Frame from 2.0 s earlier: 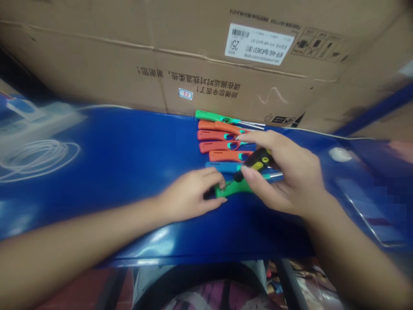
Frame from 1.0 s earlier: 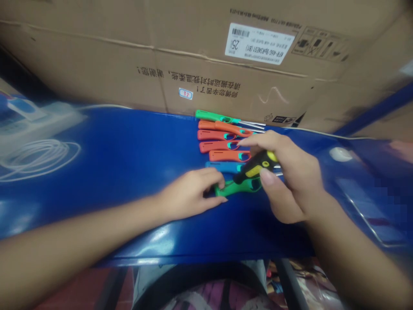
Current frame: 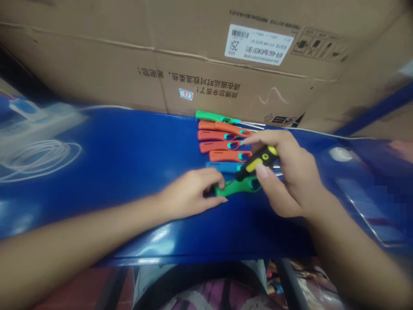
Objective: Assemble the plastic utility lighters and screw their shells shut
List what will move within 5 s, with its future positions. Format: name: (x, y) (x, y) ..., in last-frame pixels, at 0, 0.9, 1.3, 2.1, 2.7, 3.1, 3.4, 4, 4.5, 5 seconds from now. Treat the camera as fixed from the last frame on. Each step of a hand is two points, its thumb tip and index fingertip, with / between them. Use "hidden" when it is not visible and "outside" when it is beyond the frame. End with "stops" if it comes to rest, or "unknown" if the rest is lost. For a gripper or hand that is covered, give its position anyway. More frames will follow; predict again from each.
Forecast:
black and yellow screwdriver: (254, 164) (254, 167) (255, 166) (256, 166) (263, 159) (258, 164) (259, 165) (258, 164) (280, 156) (233, 132)
blue utility lighter: (231, 168) (231, 168) (231, 168) (231, 168) (231, 168) (231, 168) (231, 168) (231, 168) (231, 168) (242, 180)
left hand: (225, 200)/(221, 192) (225, 201)/(221, 193) (225, 200)/(222, 193) (225, 200)/(221, 193) (222, 191)/(220, 192) (221, 190)/(220, 187) (218, 185)/(216, 183) (186, 138)/(175, 145) (174, 128)/(167, 131) (211, 179)/(216, 167)
right hand: (253, 168)/(245, 149) (254, 177)/(242, 152) (254, 175)/(243, 148) (256, 175)/(242, 153) (254, 158)/(252, 150) (252, 162)/(245, 153) (253, 163)/(245, 153) (252, 163)/(246, 155) (264, 157)/(262, 147) (223, 132)/(221, 124)

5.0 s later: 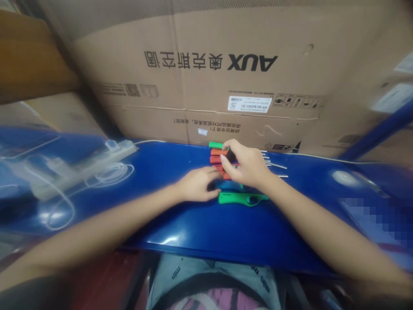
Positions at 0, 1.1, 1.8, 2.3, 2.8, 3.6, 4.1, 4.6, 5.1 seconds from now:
blue utility lighter: (235, 187) (229, 185) (231, 184) (232, 183) (234, 183) (234, 183) (233, 182) (230, 184) (226, 184)
right hand: (224, 158)/(223, 153) (219, 157)/(220, 157) (219, 155)/(215, 152) (219, 160)/(217, 154) (223, 158)/(220, 152) (223, 164)/(217, 156) (221, 160)/(214, 150) (220, 166)/(217, 158) (221, 166)/(220, 162)

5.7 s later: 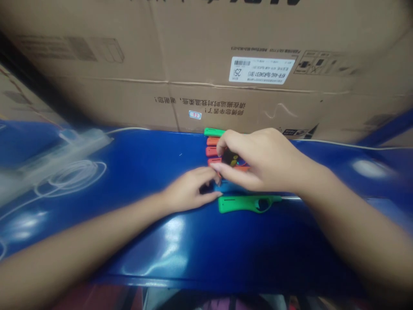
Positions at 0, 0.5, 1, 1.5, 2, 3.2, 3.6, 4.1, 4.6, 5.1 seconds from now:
black and yellow screwdriver: (230, 159) (227, 159) (225, 157) (227, 161) (225, 159) (230, 163) (246, 153) (253, 155) (257, 154) (257, 154)
blue utility lighter: (232, 189) (230, 188) (233, 188) (233, 189) (230, 189) (232, 190) (241, 187) (244, 187) stops
left hand: (220, 195)/(220, 186) (220, 195)/(221, 186) (220, 194)/(219, 187) (220, 195)/(220, 186) (220, 194)/(219, 187) (220, 195)/(219, 187) (220, 188)/(218, 187) (221, 187)/(216, 186) (223, 180)/(213, 181) (221, 184)/(216, 183)
right hand: (223, 164)/(219, 151) (224, 165)/(221, 156) (229, 164)/(216, 147) (226, 164)/(215, 147) (225, 165)/(215, 150) (227, 170)/(218, 157) (245, 159)/(246, 157) (252, 160)/(254, 161) (256, 158)/(259, 161) (256, 157)/(262, 160)

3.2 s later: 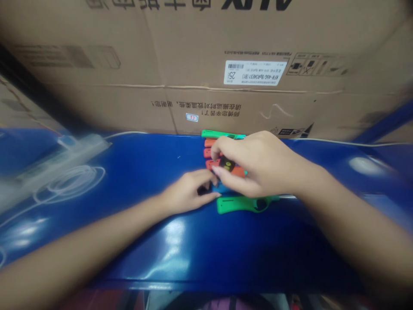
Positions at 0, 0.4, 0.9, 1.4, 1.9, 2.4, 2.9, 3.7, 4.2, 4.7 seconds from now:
black and yellow screwdriver: (226, 164) (241, 154) (249, 155) (252, 155) (253, 154) (244, 146) (235, 148) (229, 141) (225, 139) (220, 147)
blue utility lighter: (230, 191) (238, 188) (242, 187) stops
left hand: (219, 196)/(217, 188) (218, 189)/(216, 188) (219, 188)/(214, 188) (221, 181)/(212, 182) (219, 185)/(214, 185) (198, 152)/(190, 160) (178, 152)/(174, 157) (218, 178)/(223, 169) (222, 180)/(225, 168) (222, 184)/(222, 177)
right hand: (223, 171)/(214, 159) (241, 160)/(242, 158) (248, 161)/(250, 162) (251, 159)/(255, 161) (251, 157)/(257, 160) (241, 149)/(242, 147) (234, 148)/(237, 146) (226, 142)/(222, 135) (220, 137)/(223, 135) (212, 148)/(211, 145)

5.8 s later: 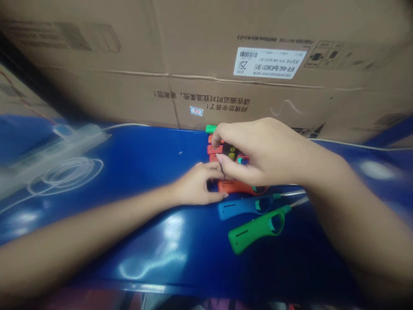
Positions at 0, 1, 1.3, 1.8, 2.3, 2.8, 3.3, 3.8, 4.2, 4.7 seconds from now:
black and yellow screwdriver: (229, 153) (227, 152) (228, 153) (226, 154) (226, 157) (225, 158) (230, 155) (232, 153) (232, 157) (254, 145)
orange utility lighter: (247, 187) (238, 185) (236, 186) (230, 186) (230, 188) (225, 188) (231, 187) (235, 187) (235, 187) (250, 183)
left hand: (227, 195)/(236, 179) (223, 192)/(234, 181) (224, 192)/(235, 180) (225, 192)/(228, 183) (226, 192)/(227, 186) (226, 191)/(225, 187) (227, 191)/(225, 187) (227, 191)/(224, 188) (226, 192)/(225, 187) (224, 185)/(224, 188)
right hand: (222, 158)/(221, 154) (223, 157)/(220, 147) (223, 158)/(222, 151) (221, 161)/(220, 152) (222, 162)/(221, 155) (223, 166)/(219, 155) (223, 164)/(224, 154) (227, 161)/(227, 152) (231, 162)/(231, 160) (252, 145)/(261, 152)

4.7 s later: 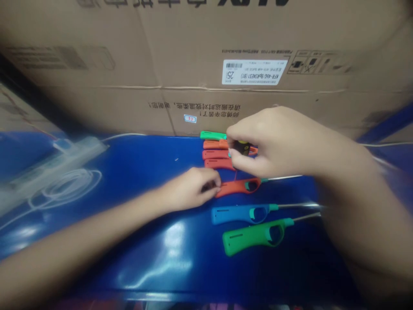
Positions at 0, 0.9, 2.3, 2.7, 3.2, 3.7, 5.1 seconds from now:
black and yellow screwdriver: (241, 150) (242, 151) (253, 134) (253, 143) (235, 145) (228, 152) (217, 149)
orange utility lighter: (241, 186) (243, 190) (244, 195) stops
red utility lighter: (226, 164) (226, 164) (226, 164) (231, 168) (236, 181) stops
left hand: (218, 189)/(219, 192) (190, 153)/(183, 162) (218, 194)/(221, 190) (214, 177)/(219, 165) (217, 187)/(221, 178) stops
right hand: (238, 150)/(248, 156) (240, 154)/(253, 161) (244, 137)/(256, 143) (242, 149)/(257, 152) (227, 148)/(242, 155) (218, 154)/(237, 161) (207, 149)/(211, 146)

